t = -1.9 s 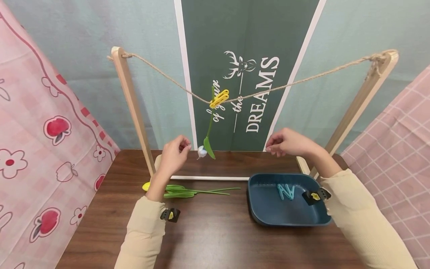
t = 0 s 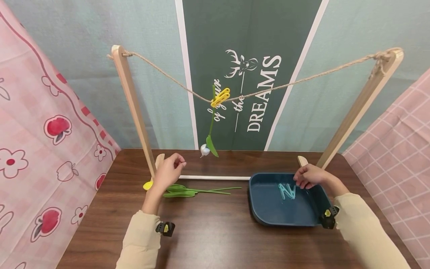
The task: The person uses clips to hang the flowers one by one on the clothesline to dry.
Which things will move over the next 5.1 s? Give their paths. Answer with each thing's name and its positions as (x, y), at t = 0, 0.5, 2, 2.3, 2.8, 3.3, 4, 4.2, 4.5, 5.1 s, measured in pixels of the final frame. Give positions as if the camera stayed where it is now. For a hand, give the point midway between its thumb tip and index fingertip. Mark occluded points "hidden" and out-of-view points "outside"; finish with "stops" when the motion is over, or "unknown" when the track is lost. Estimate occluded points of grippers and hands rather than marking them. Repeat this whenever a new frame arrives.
light blue clothespin: (292, 192) (292, 192) (294, 192) (295, 193) (296, 191) (292, 185) (275, 178) (269, 178) (261, 179) (249, 181)
left hand: (187, 164) (187, 172) (187, 178) (187, 178) (188, 179) (192, 179) (201, 180) (204, 181) (210, 182) (229, 188)
right hand: (302, 182) (304, 188) (306, 192) (306, 193) (307, 190) (303, 183) (284, 174) (278, 174) (271, 174) (257, 176)

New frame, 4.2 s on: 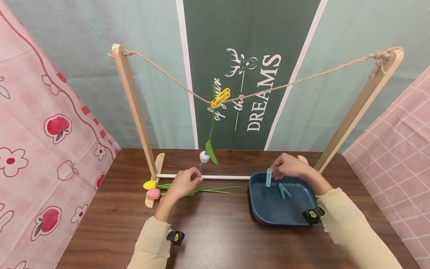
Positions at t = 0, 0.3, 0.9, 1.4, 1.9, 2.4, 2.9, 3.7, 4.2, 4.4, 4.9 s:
light blue clothespin: (269, 177) (261, 178) (249, 181) (241, 183) (239, 183) (236, 181) (235, 180) (232, 179) stops
left hand: (204, 180) (210, 181) (229, 187) (241, 193) (242, 194) (239, 192) (235, 189) (232, 184) stops
right hand: (278, 173) (271, 174) (257, 176) (250, 178) (247, 180) (246, 181) (247, 182) (248, 183) (248, 183) (247, 181) (242, 181)

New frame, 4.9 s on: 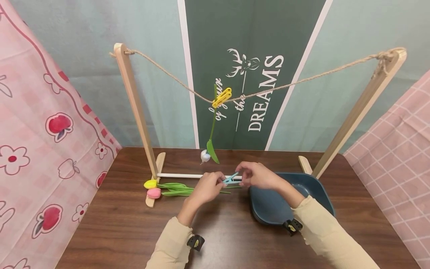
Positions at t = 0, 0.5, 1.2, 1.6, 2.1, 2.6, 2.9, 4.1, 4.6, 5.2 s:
light blue clothespin: (231, 179) (231, 180) (231, 180) (232, 179) (234, 178) (238, 173) (241, 174) (249, 177) stops
left hand: (230, 185) (230, 186) (229, 186) (230, 186) (226, 183) (214, 178) (203, 176) (204, 186) (201, 189) (201, 190)
right hand: (243, 181) (242, 181) (242, 181) (243, 181) (246, 178) (251, 173) (255, 173) (262, 177) stops

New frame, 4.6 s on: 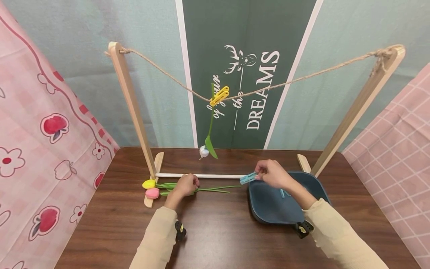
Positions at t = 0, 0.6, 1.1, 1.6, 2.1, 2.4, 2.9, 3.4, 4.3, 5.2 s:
light blue clothespin: (249, 178) (249, 179) (249, 179) (250, 179) (253, 179) (254, 177) (255, 177) (256, 177) (259, 174) (262, 175)
yellow tulip with green stem: (186, 188) (186, 187) (186, 188) (185, 185) (186, 182) (187, 176) (198, 174) (202, 170) (206, 164) (214, 157)
left hand: (199, 189) (199, 190) (199, 189) (198, 185) (198, 182) (200, 178) (207, 174) (210, 170) (212, 163) (219, 156)
right hand: (262, 178) (262, 178) (263, 178) (264, 178) (266, 178) (267, 178) (267, 177) (269, 177) (273, 172) (276, 174)

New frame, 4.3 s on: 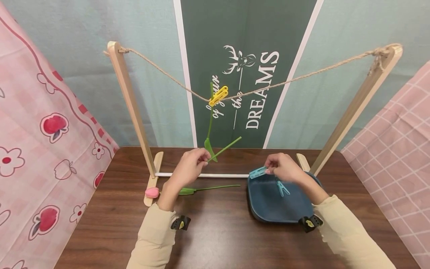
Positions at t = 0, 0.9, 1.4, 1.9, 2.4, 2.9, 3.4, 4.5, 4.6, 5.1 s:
light blue clothespin: (258, 173) (261, 174) (262, 174) (262, 175) (262, 176) (262, 176) (262, 174) (263, 155) (262, 153) (261, 145)
yellow tulip with green stem: (205, 163) (213, 155) (216, 151) (219, 147) (221, 142) (223, 139) (224, 134) stops
left hand: (212, 162) (218, 155) (220, 152) (223, 148) (226, 141) (228, 138) (229, 132) stops

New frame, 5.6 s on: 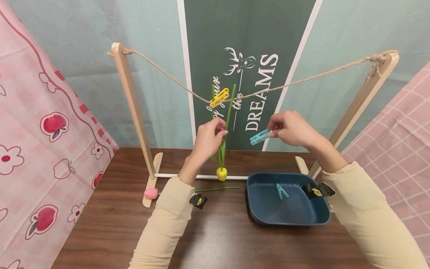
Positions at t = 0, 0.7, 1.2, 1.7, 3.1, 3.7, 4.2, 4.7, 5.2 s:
light blue clothespin: (259, 137) (258, 126) (256, 117) (254, 110) (249, 90) (247, 95) (246, 98) stops
right hand: (275, 133) (274, 121) (272, 112) (270, 104) (267, 83) (265, 87) (263, 91) stops

